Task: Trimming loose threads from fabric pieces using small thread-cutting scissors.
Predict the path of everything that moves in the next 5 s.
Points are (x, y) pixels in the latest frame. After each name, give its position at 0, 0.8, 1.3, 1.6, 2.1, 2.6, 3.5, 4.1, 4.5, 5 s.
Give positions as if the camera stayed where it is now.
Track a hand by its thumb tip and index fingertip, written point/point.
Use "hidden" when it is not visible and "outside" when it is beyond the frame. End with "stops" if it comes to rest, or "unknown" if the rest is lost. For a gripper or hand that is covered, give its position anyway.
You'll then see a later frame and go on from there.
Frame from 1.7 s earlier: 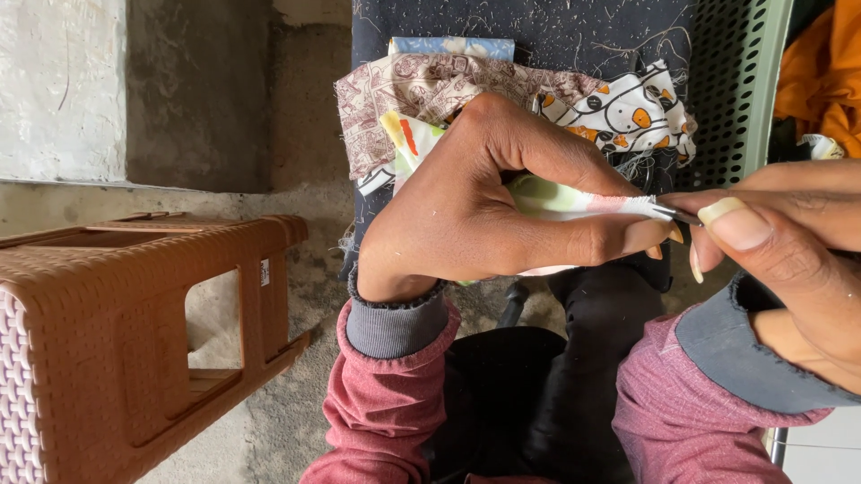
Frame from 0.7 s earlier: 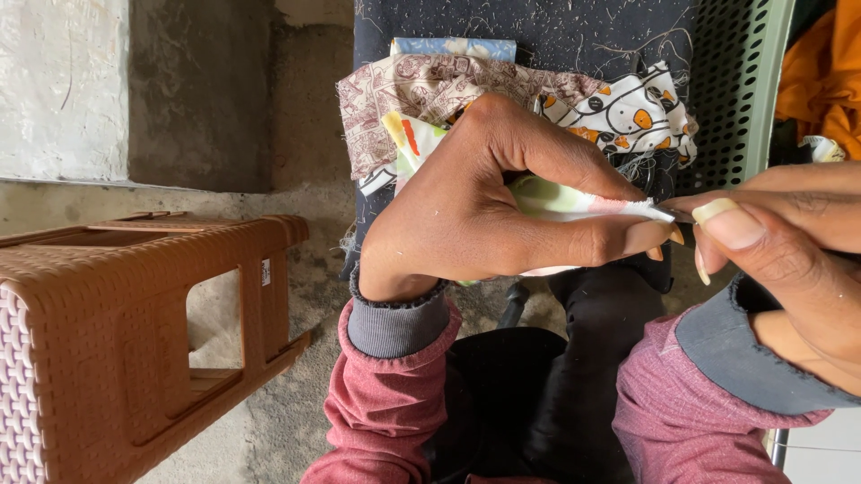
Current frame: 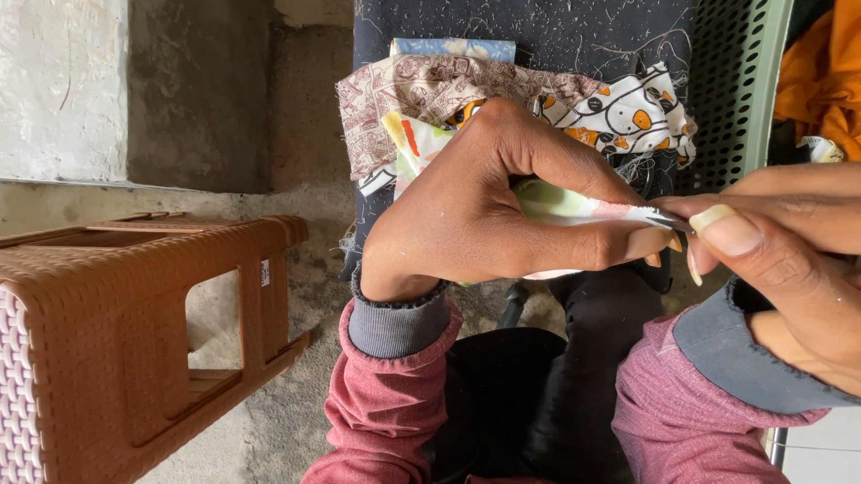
white fabric piece with colorful floral print: (554, 204) (553, 203) (552, 203) (551, 203) (550, 203) (546, 194) (608, 229) (603, 170) (587, 207) (553, 226)
small thread-cutting scissors: (679, 225) (675, 223) (674, 223) (673, 221) (668, 219) (765, 230) (827, 144) outside (794, 235) (703, 263)
left hand: (654, 241)/(655, 247) (655, 243)/(641, 252) (656, 242)/(650, 248) (657, 240)/(638, 255) (657, 243)/(635, 260) (648, 225)/(655, 232) (589, 223)/(548, 234) (776, 239)/(605, 154) (718, 271)/(545, 171) (670, 292)/(526, 187)
right hand: (707, 216)/(699, 283) (708, 220)/(687, 268) (702, 226)/(690, 268) (698, 225)/(697, 276) (698, 229)/(671, 235) (692, 231)/(703, 188) (751, 131)/(719, 144) (782, 146)/(780, 155) (849, 247)/(729, 177) (747, 261)/(683, 296)

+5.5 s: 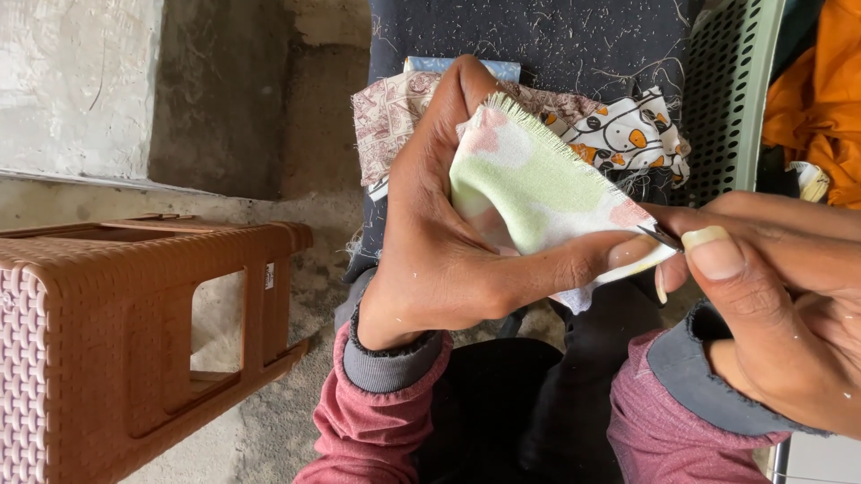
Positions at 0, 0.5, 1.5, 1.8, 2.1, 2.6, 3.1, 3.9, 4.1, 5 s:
small thread-cutting scissors: (669, 239) (665, 231) (661, 223) (662, 226) (668, 231) (657, 222) (655, 220) (657, 217) (656, 217) (719, 231)
left hand: (634, 240)/(517, 161) (628, 234)/(525, 155) (622, 235)/(518, 150) (625, 238)/(516, 155) (631, 244)/(518, 162) (631, 245)/(521, 160) (632, 247)/(521, 159) (632, 248)/(524, 163) (632, 249)/(524, 162) (593, 217)/(511, 174)
right hand: (700, 238)/(642, 240) (689, 231)/(669, 295) (683, 228)/(670, 293) (685, 225)/(670, 285) (681, 230)/(639, 230) (682, 217)/(648, 264) (674, 218)/(656, 265) (675, 218)/(643, 253) (676, 210)/(646, 257) (641, 206)/(651, 224)

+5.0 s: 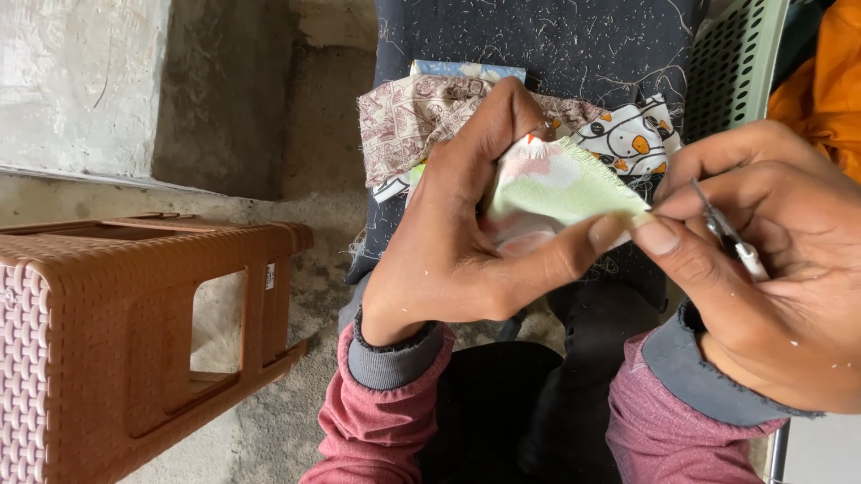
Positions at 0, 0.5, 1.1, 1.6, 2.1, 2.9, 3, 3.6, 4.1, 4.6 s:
white fabric piece with colorful floral print: (558, 192) (551, 197) (543, 204) (543, 203) (542, 203) (543, 206) stops
small thread-cutting scissors: (729, 237) (727, 240) (656, 227) (653, 222) (649, 217) (644, 213) (656, 225) (639, 210) stops
left hand: (612, 221)/(531, 178) (618, 214)/(517, 176) (611, 230)/(503, 185) (615, 224)/(498, 177) (617, 227)/(501, 180) (609, 234)/(499, 178) (607, 236)/(499, 178) (613, 241)/(517, 179) stops
right hand: (653, 211)/(661, 229) (649, 215)/(659, 227) (689, 219)/(629, 171) (669, 219)/(623, 198) (672, 214)/(625, 195) (667, 214)/(628, 212) (675, 209)/(633, 207) (662, 204)/(621, 200) (662, 201)/(612, 227) (660, 198)/(610, 226)

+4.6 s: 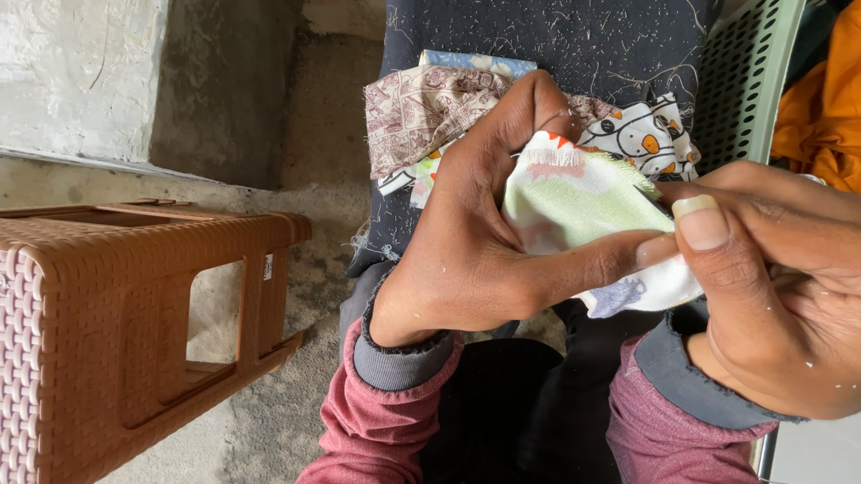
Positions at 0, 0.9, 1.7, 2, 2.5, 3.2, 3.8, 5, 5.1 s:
white fabric piece with colorful floral print: (589, 208) (595, 213) (593, 224) (584, 210) (569, 189) (558, 190) (556, 192) (564, 196) (565, 196)
small thread-cutting scissors: (665, 208) (699, 230) (763, 184) (718, 202) (723, 229) (659, 212) (654, 211) (655, 210) (649, 203)
left hand: (661, 246)/(552, 174) (649, 240)/(583, 185) (551, 150)/(546, 169) (616, 157)/(556, 123) (640, 219)/(534, 136) (628, 221)/(527, 142) (626, 222)/(521, 144) (630, 231)/(539, 150) (631, 231)/(543, 148)
right hand: (694, 200)/(635, 227) (646, 213)/(669, 205) (698, 177)/(726, 166) (650, 178)/(679, 173) (669, 227)/(695, 160) (689, 203)/(641, 205) (679, 197)/(694, 278) (689, 191)/(660, 230) (685, 190)/(651, 221)

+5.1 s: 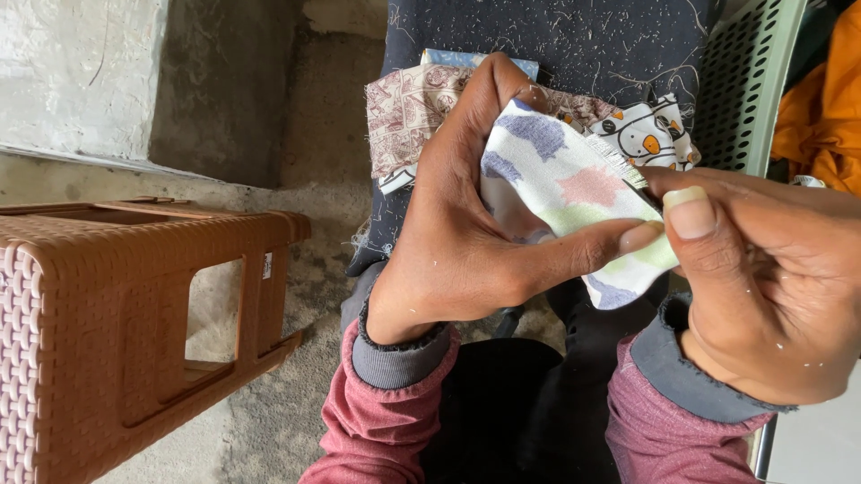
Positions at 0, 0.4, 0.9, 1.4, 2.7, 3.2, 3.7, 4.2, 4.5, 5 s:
white fabric piece with colorful floral print: (573, 192) (569, 193) (568, 195) (566, 196) (569, 204) (571, 206) (579, 209) (577, 211) (569, 204) (603, 185)
small thread-cutting scissors: (654, 202) (649, 200) (647, 198) (654, 197) (634, 187) (645, 195) (631, 180) (630, 180) (706, 185) (814, 171)
left hand: (640, 228)/(551, 144) (640, 224)/(551, 150) (639, 229)/(547, 154) (635, 232)/(546, 154) (641, 236)/(550, 161) (640, 243)/(559, 162) (642, 246)/(565, 167) (642, 253)/(565, 168) (635, 244)/(553, 161) (609, 181)/(532, 155)
right hand: (690, 189)/(655, 220) (683, 177)/(685, 260) (672, 177)/(665, 273) (690, 176)/(667, 190) (669, 175)/(640, 240) (688, 167)/(668, 209) (662, 164)/(686, 263) (663, 163)/(673, 262) (745, 196)/(671, 147) (734, 196)/(748, 176)

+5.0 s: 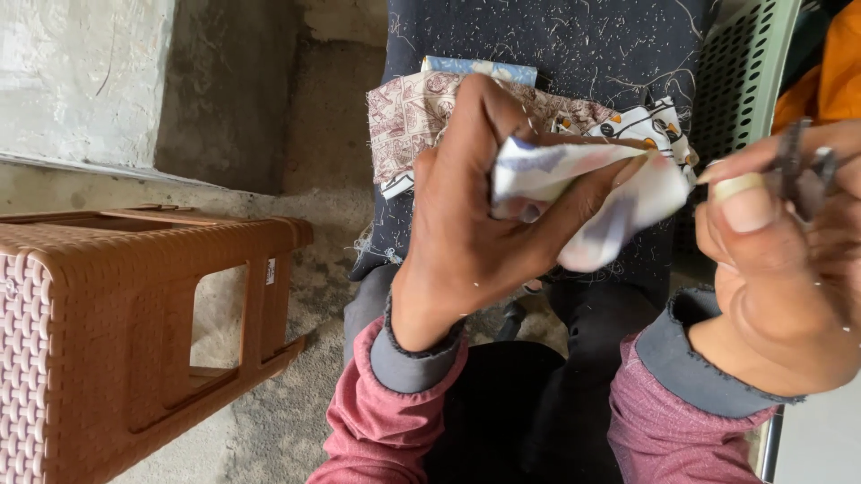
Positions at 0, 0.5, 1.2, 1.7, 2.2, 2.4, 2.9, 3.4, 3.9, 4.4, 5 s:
white fabric piece with colorful floral print: (599, 188) (628, 182) (636, 302) (653, 330) (823, 357) (716, 260) (682, 161) (655, 167) (623, 139) (610, 142) (602, 111)
small thread-cutting scissors: (805, 172) (725, 169) (805, 172) (841, 275) outside outside outside outside (809, 183) (775, 189) (833, 197)
left hand: (605, 184)/(529, 160) (646, 197)/(593, 211) (637, 471)/(584, 390) (703, 267)/(682, 297) outside unknown
right hand: (727, 198)/(741, 178) (648, 153)/(673, 210) (704, 157)/(725, 198) (723, 274)/(757, 275) (775, 275)/(844, 188) (684, 261)/(730, 188) (735, 205)/(773, 205) (719, 228)/(763, 208) (625, 219)/(682, 167) (628, 235)/(662, 188) (695, 185)/(710, 191)

